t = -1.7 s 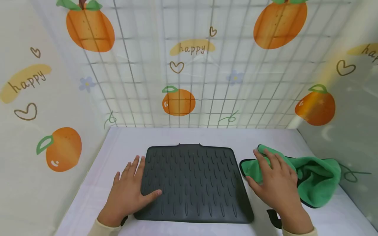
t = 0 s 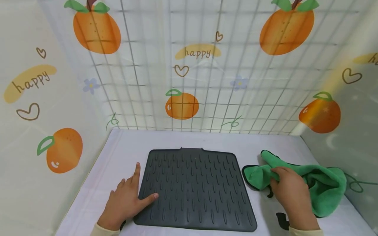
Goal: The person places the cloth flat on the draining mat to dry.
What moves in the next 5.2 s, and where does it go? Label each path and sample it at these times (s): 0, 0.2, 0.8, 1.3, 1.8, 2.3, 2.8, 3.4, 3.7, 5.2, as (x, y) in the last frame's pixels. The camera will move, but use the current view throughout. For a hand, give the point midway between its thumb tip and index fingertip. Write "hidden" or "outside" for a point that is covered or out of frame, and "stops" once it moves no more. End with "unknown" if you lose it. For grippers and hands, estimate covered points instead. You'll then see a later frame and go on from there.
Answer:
green cloth with black trim: (268, 172) (268, 172) (265, 165) (248, 162) (220, 164) (199, 169) (191, 172) (185, 176) (184, 178) (193, 178)
left hand: (161, 175) (161, 176) (160, 185) (160, 186) (160, 186) (160, 187) (160, 187) (160, 187) (159, 187) (166, 182)
right hand: (280, 172) (283, 169) (285, 158) (270, 151) (239, 152) (216, 156) (208, 159) (202, 164) (201, 166) (219, 168)

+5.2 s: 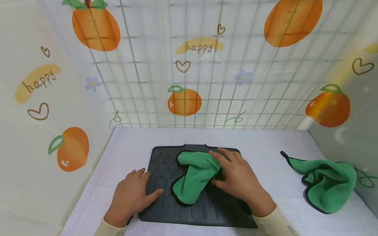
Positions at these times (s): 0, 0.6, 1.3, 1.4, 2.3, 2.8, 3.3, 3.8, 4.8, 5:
left hand: (169, 179) (192, 182) (190, 186) (190, 186) (190, 182) (189, 183) (190, 182) (186, 175) (161, 173) (160, 172)
right hand: (222, 165) (233, 168) (227, 180) (227, 180) (226, 180) (226, 179) (225, 179) (231, 174) (250, 174) (252, 172)

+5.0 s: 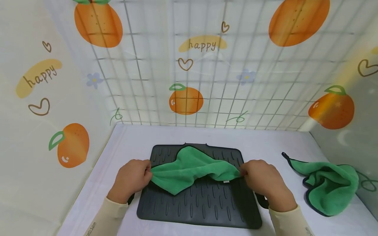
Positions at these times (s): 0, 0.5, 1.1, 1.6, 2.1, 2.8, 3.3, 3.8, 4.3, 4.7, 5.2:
green cloth with black trim: (192, 170) (189, 169) (189, 167) (189, 167) (188, 167) (188, 168) (186, 167) (185, 167) (187, 170) (189, 169) (190, 172)
left hand: (160, 171) (162, 171) (163, 170) (162, 173) (169, 169) (177, 165) (190, 187) (193, 189) (189, 185) (189, 182) (182, 177)
right hand: (253, 172) (237, 172) (203, 181) (203, 179) (203, 179) (202, 179) (200, 170) (200, 171) (220, 164) (222, 163) (225, 164)

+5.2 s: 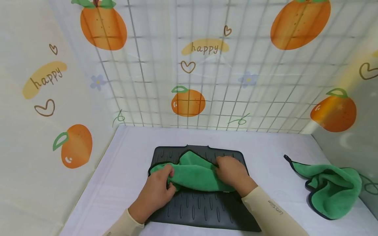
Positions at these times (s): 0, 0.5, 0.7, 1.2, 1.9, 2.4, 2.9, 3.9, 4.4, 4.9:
green cloth with black trim: (192, 174) (197, 184) (197, 186) (198, 188) (197, 187) (197, 185) (198, 180) (197, 180) (197, 179) (195, 182)
left hand: (184, 178) (183, 185) (180, 191) (181, 172) (172, 164) (175, 153) (180, 147) (181, 203) (172, 206) (169, 211)
right hand: (227, 166) (237, 168) (240, 170) (237, 164) (223, 160) (234, 158) (239, 157) (242, 205) (244, 207) (241, 217)

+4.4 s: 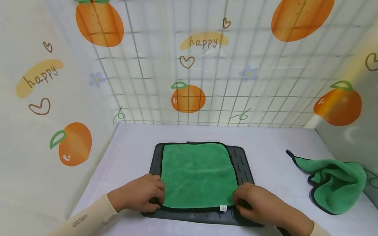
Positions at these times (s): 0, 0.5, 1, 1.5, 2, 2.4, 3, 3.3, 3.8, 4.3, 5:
green cloth with black trim: (197, 176) (196, 179) (197, 179) (197, 178) (196, 177) (196, 177) (195, 177) (197, 178) (199, 179) (200, 180) (195, 183)
left hand: (173, 203) (170, 208) (169, 210) (170, 211) (169, 211) (170, 212) (172, 210) (172, 210) (172, 213) (176, 205) (178, 164)
right hand: (246, 203) (243, 214) (246, 167) (237, 152) (236, 153) (240, 151) (245, 212) (248, 212) (248, 218) (254, 211) (276, 168)

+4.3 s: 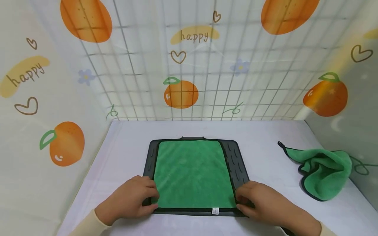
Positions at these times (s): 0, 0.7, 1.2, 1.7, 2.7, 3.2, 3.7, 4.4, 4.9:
green cloth with black trim: (324, 172) (324, 172) (333, 168) (336, 169) (309, 166) (289, 152) (257, 149) (205, 165) (184, 170)
left hand: (171, 200) (172, 160) (169, 160) (170, 164) (171, 169) (172, 170) (176, 167) (197, 148) (181, 163)
right hand: (247, 202) (268, 160) (291, 150) (303, 154) (316, 145) (304, 123) (282, 117) (228, 135) (198, 150)

